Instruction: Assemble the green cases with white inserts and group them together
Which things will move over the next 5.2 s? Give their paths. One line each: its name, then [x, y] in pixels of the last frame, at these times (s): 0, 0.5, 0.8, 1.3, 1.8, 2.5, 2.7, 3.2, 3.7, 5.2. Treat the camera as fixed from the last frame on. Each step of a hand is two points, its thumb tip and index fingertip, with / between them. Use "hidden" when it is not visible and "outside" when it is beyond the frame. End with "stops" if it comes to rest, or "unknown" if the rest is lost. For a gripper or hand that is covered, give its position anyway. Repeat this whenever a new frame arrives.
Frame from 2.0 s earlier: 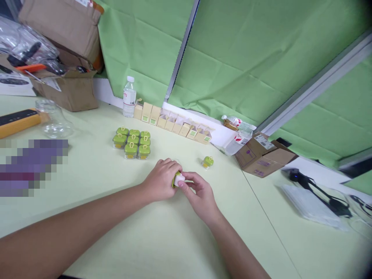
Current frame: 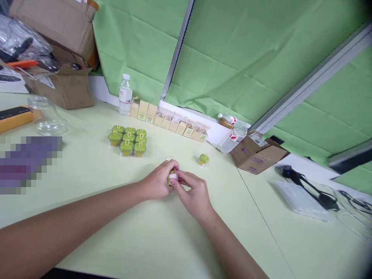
green case lid: [171, 178] [170, 176] [169, 176] [170, 178] [175, 175] [178, 177] [179, 176] [173, 179] [181, 173] [178, 174]
clear case base: hidden hidden hidden hidden hidden hidden hidden hidden [174, 162] [173, 178]
left hand: [175, 183]/[177, 174] [180, 180]/[182, 170] [181, 179]/[185, 169] [180, 182]/[188, 167] [178, 182]/[185, 170] [185, 185]/[184, 174] [184, 187]/[185, 170] [183, 184]/[188, 166] [171, 158]/[172, 150] [176, 183]/[184, 168]
right hand: [173, 181]/[171, 175] [184, 171]/[184, 170] [187, 170]/[183, 172] [174, 179]/[175, 174] [173, 180]/[176, 173] [178, 174]/[172, 175] [178, 174]/[177, 177] [176, 174]/[176, 180] [186, 168]/[185, 174] [184, 173]/[181, 168]

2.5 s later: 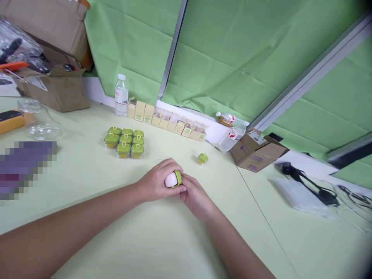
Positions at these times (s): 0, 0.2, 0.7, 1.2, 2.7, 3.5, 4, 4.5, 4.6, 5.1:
green case lid: [177, 178] [178, 177] [172, 180] [180, 174] [177, 175] [176, 176] [174, 175] [168, 182] [157, 184] [100, 152]
clear case base: hidden hidden hidden [172, 163] [172, 179] [171, 178] [169, 177] [167, 187] [156, 189] [101, 159]
left hand: [184, 187]/[183, 175] [183, 188]/[184, 171] [182, 186]/[187, 167] [169, 159]/[170, 151] [175, 184]/[183, 169] [176, 183]/[180, 165] [177, 181]/[181, 169] [168, 190]/[174, 182] [152, 192]/[159, 185] [106, 157]/[107, 146]
right hand: [176, 175]/[171, 176] [176, 175]/[176, 178] [174, 175]/[175, 181] [185, 169]/[184, 175] [183, 174]/[179, 169] [178, 174]/[176, 174] [178, 173]/[178, 175] [179, 173]/[180, 172] stops

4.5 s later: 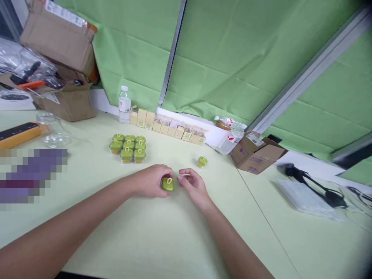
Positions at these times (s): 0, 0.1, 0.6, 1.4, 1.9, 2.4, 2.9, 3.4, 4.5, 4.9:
green case lid: [167, 184] [157, 186] [105, 157] [112, 152] stops
clear case base: [167, 189] [156, 191] [106, 163] [113, 159] stops
green case lid: [203, 160] [203, 160] [203, 160] [203, 160] [203, 160] [201, 162] [176, 172] [191, 164] [181, 176] [180, 178]
white insert: hidden hidden hidden hidden hidden hidden hidden [191, 167] [179, 180] [180, 181]
clear case base: [201, 165] [201, 165] [201, 165] [201, 165] [201, 165] [199, 166] [172, 176] [170, 167] [165, 160] [165, 160]
left hand: [168, 191]/[173, 184] [153, 194]/[159, 187] [111, 162]/[111, 152] [115, 157]/[112, 148] [116, 156]/[113, 143] [181, 185]/[183, 188] [180, 179]/[180, 167] [173, 170]/[174, 158] [177, 184]/[187, 178] [176, 183]/[187, 178]
right hand: [178, 176]/[179, 175] [180, 174]/[181, 173] [179, 176]/[180, 175] [183, 174]/[183, 175] [186, 172]/[185, 174] [201, 164]/[199, 160] [183, 172]/[178, 168] [196, 165]/[193, 165] [180, 178]/[179, 169] [179, 178]/[180, 171]

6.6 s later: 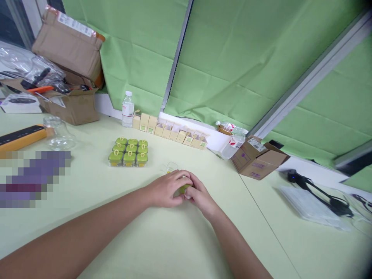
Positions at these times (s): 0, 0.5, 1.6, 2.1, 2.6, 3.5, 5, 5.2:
green case lid: [184, 189] [185, 187] [183, 184] [180, 176] [178, 176] [183, 169] [183, 174] [181, 175]
white insert: hidden [187, 193] [188, 195] [190, 182] [188, 183] [184, 184] stops
left hand: [182, 197]/[196, 188] [183, 193]/[193, 184] [179, 189]/[188, 182] [177, 183]/[184, 171] [178, 182]/[180, 172] [184, 170]/[182, 171] [182, 169]/[186, 174] [183, 173]/[184, 174]
right hand: [188, 194]/[179, 176] [189, 193]/[183, 172] [190, 196]/[185, 173] [187, 185]/[188, 180] [186, 187]/[187, 178] [188, 179]/[189, 173] [188, 178]/[187, 177] [187, 177]/[187, 176]

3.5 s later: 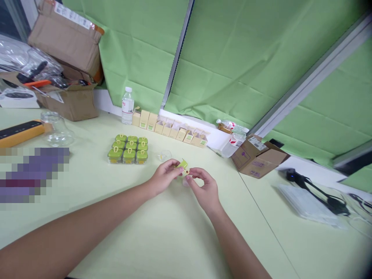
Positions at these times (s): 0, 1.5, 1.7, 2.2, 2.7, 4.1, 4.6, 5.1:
green case lid: [183, 167] [183, 172] [182, 173] [182, 174] [186, 178] [175, 188] stops
small cream pull tab: [187, 170] [188, 174] [187, 174] hidden hidden [175, 168] [182, 171] [182, 174]
left hand: [185, 168]/[182, 168] [183, 167]/[186, 171] [183, 170]/[184, 172] [183, 174]/[184, 176] [179, 175]/[179, 175] [179, 165]/[178, 167] [183, 172]/[183, 173] [183, 174]/[183, 175]
right hand: [188, 177]/[189, 171] [188, 175]/[187, 175] [187, 175]/[187, 174] [187, 175]/[186, 173] [182, 182]/[185, 170] [174, 194]/[178, 190] [186, 179]/[184, 171] [185, 179]/[182, 170]

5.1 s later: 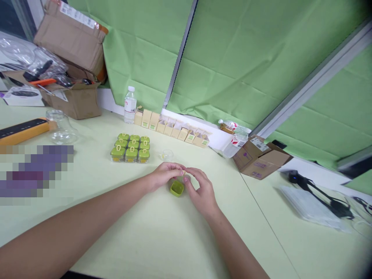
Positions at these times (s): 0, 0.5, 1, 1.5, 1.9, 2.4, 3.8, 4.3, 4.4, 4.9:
green case lid: [177, 188] [177, 188] [177, 188] [177, 188] [177, 186] [178, 178] [182, 183] [182, 184] [182, 183] [185, 178]
small cream pull tab: [184, 173] [186, 173] [186, 173] [188, 176] [194, 172] [189, 174] hidden hidden hidden hidden
left hand: [185, 173]/[185, 175] [186, 175]/[186, 175] [185, 173]/[185, 173] [187, 172]/[189, 174] [179, 199]/[186, 180] [178, 185]/[183, 175] [185, 192]/[188, 183] [184, 191]/[187, 185] [185, 191]/[187, 184] [188, 186]/[191, 175]
right hand: [187, 178]/[184, 170] [187, 176]/[187, 174] [189, 175]/[190, 175] [187, 177]/[186, 171] [194, 172]/[195, 172] [190, 176]/[190, 172] [188, 185]/[183, 191] [187, 185]/[181, 190] [187, 185]/[181, 188] [188, 176]/[187, 177]

